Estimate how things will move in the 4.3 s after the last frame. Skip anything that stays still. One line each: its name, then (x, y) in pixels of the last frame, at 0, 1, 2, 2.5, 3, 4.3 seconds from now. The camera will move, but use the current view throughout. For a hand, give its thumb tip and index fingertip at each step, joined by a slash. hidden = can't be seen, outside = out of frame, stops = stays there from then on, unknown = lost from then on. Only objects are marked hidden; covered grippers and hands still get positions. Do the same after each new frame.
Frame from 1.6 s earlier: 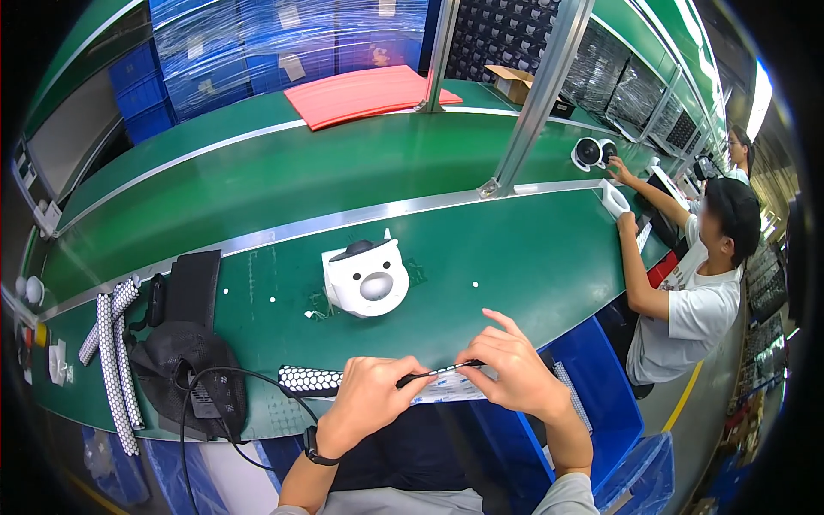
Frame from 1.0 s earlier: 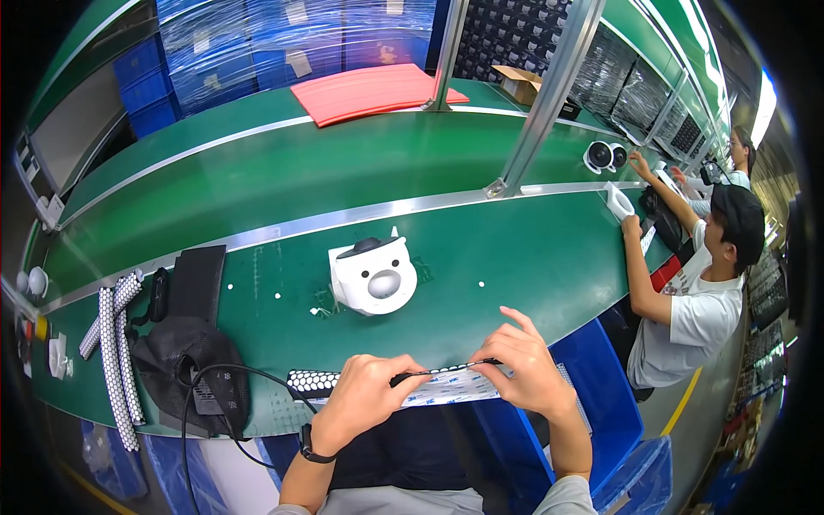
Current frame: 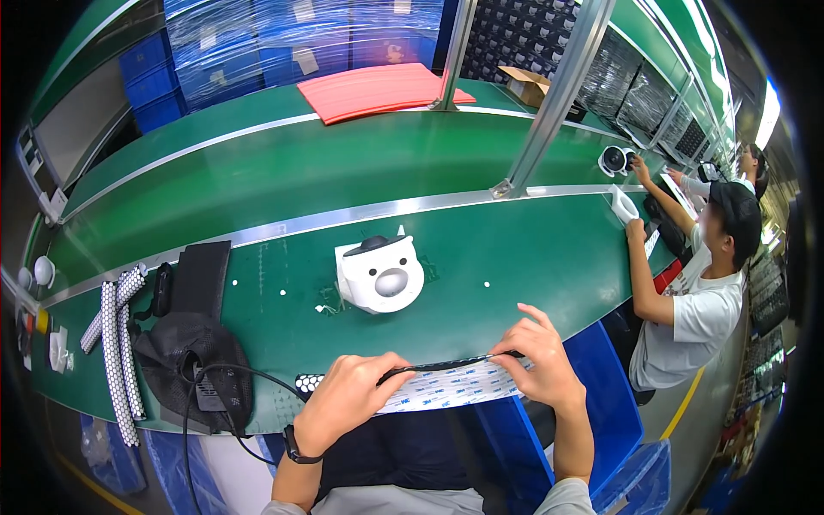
white adhesive sheet with black rubber pads: (435, 386) (432, 385) (437, 383) (436, 381) (432, 383) (407, 392)
left hand: (409, 373)/(403, 366) (397, 379)/(386, 376) (395, 379)/(390, 372) (390, 367)/(381, 361) (380, 380)/(384, 365) (394, 381)/(388, 374)
right hand: (493, 359)/(494, 356) (503, 347)/(505, 343) (516, 347)/(519, 345) (527, 346)/(526, 345) (523, 337)/(524, 335) (412, 374)/(408, 366)

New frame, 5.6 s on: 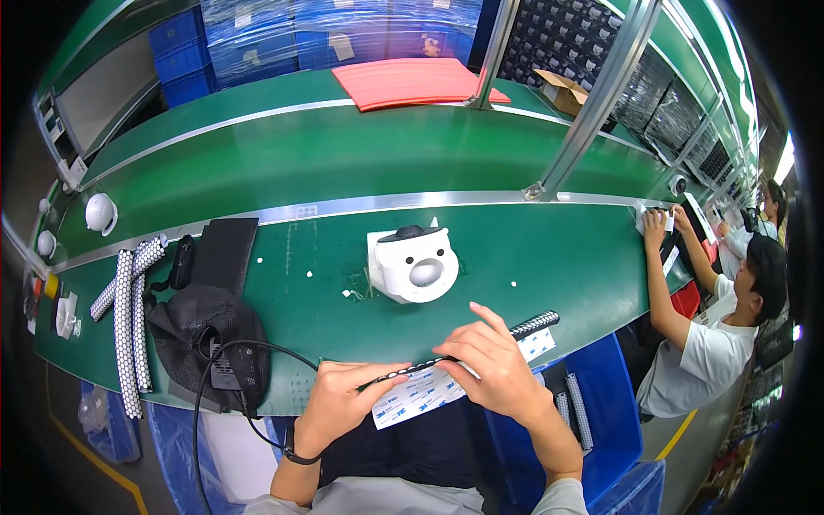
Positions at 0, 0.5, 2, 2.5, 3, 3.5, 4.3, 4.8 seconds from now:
white adhesive sheet with black rubber pads: (433, 385) (424, 378) (416, 350) stops
small black rubber pad: hidden hidden hidden hidden hidden (444, 292) (429, 278) (438, 284)
left hand: (401, 381)/(403, 364) (354, 360)/(346, 368) (511, 390)/(496, 332) (511, 394)/(499, 332) (512, 393)/(501, 331) (413, 322)/(402, 315) (409, 303)/(406, 299) (412, 304)/(406, 303)
right hand: (438, 366)/(436, 350) (472, 350)/(472, 322) (507, 313)/(507, 306) (503, 309)/(502, 306) (512, 307)/(513, 304) (443, 305)/(448, 292) (421, 296)/(431, 276) (432, 290)/(457, 263)

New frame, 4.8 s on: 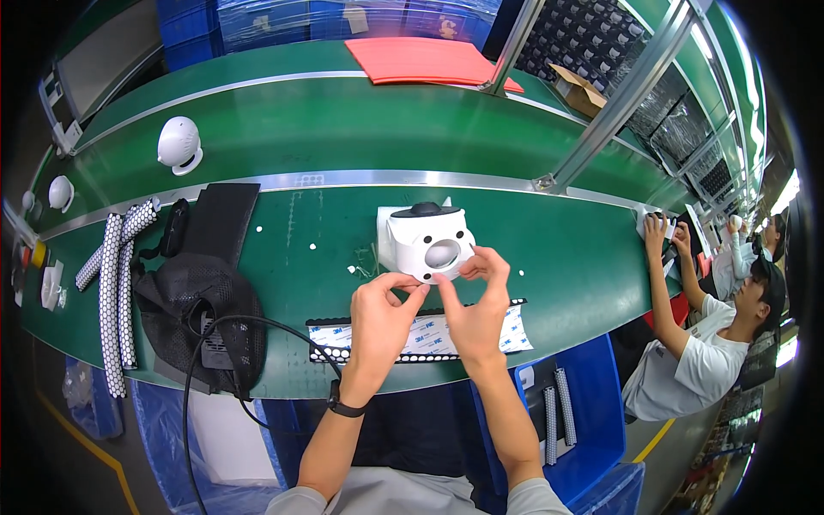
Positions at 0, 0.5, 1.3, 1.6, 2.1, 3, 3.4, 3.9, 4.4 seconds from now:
white round device with black face: (433, 241) (432, 242) (431, 244) (429, 242) (430, 238) (393, 233) (429, 134) (456, 137) (501, 139)
white round device with black face: (179, 144) (179, 144) (179, 144) (179, 144) (179, 144) (179, 144) (179, 144) (179, 144) (313, 104)
left hand: (422, 285)/(415, 284) (425, 274)/(412, 282) (425, 273)/(410, 283) (424, 273)/(411, 282) (419, 265)/(414, 275) (376, 280)/(361, 255) (359, 276)/(336, 232) (353, 280)/(337, 238) (350, 278)/(344, 247)
right hand: (444, 272)/(473, 247) (462, 275)/(462, 269) (455, 276)/(463, 274) (456, 268)/(448, 268) (450, 261)/(445, 265) (402, 271)/(377, 160) (427, 151)/(427, 93) (445, 150)/(454, 96) (330, 146)/(337, 93)

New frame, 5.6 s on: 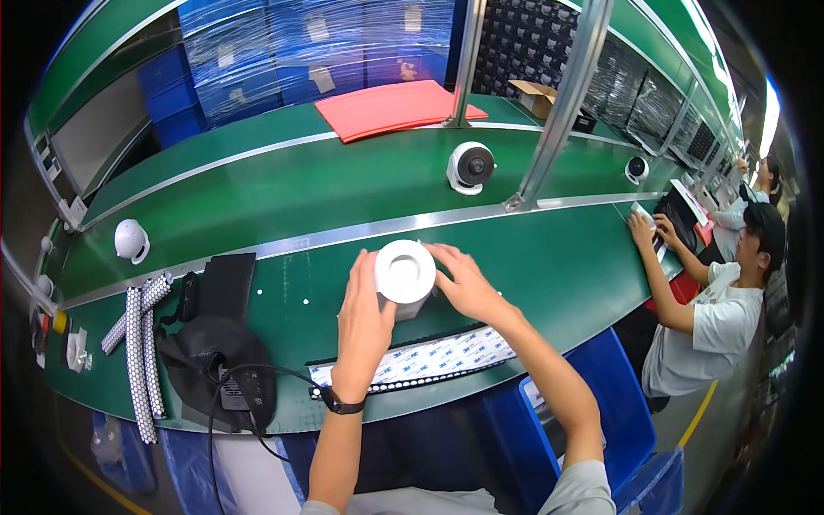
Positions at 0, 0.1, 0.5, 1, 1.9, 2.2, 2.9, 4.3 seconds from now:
small black rubber pad: hidden hidden hidden hidden (422, 250) (392, 250) (393, 252) hidden
left hand: (392, 293)/(372, 252) (388, 298)/(357, 260) (487, 374)/(466, 337) (487, 379)/(465, 340) (431, 330)/(412, 306) (385, 270)/(372, 251) (384, 269)/(372, 252) (388, 252)/(375, 259)
right hand: (432, 271)/(430, 246) (451, 271)/(453, 248) (480, 326)/(478, 322) (479, 321)/(477, 319) (424, 263)/(428, 250) (391, 246)/(391, 235) (392, 245)/(391, 238) (420, 247)/(427, 251)

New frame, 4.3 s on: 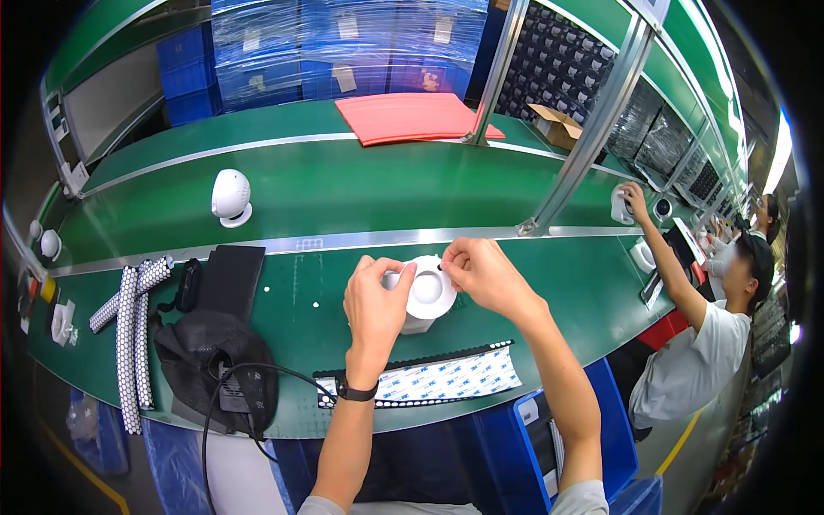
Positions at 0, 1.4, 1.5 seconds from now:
left hand: (413, 264)/(398, 269) (462, 393)/(453, 361) (462, 393)/(453, 361)
right hand: (445, 263)/(450, 267) (482, 343)/(481, 341) (482, 344)/(480, 342)

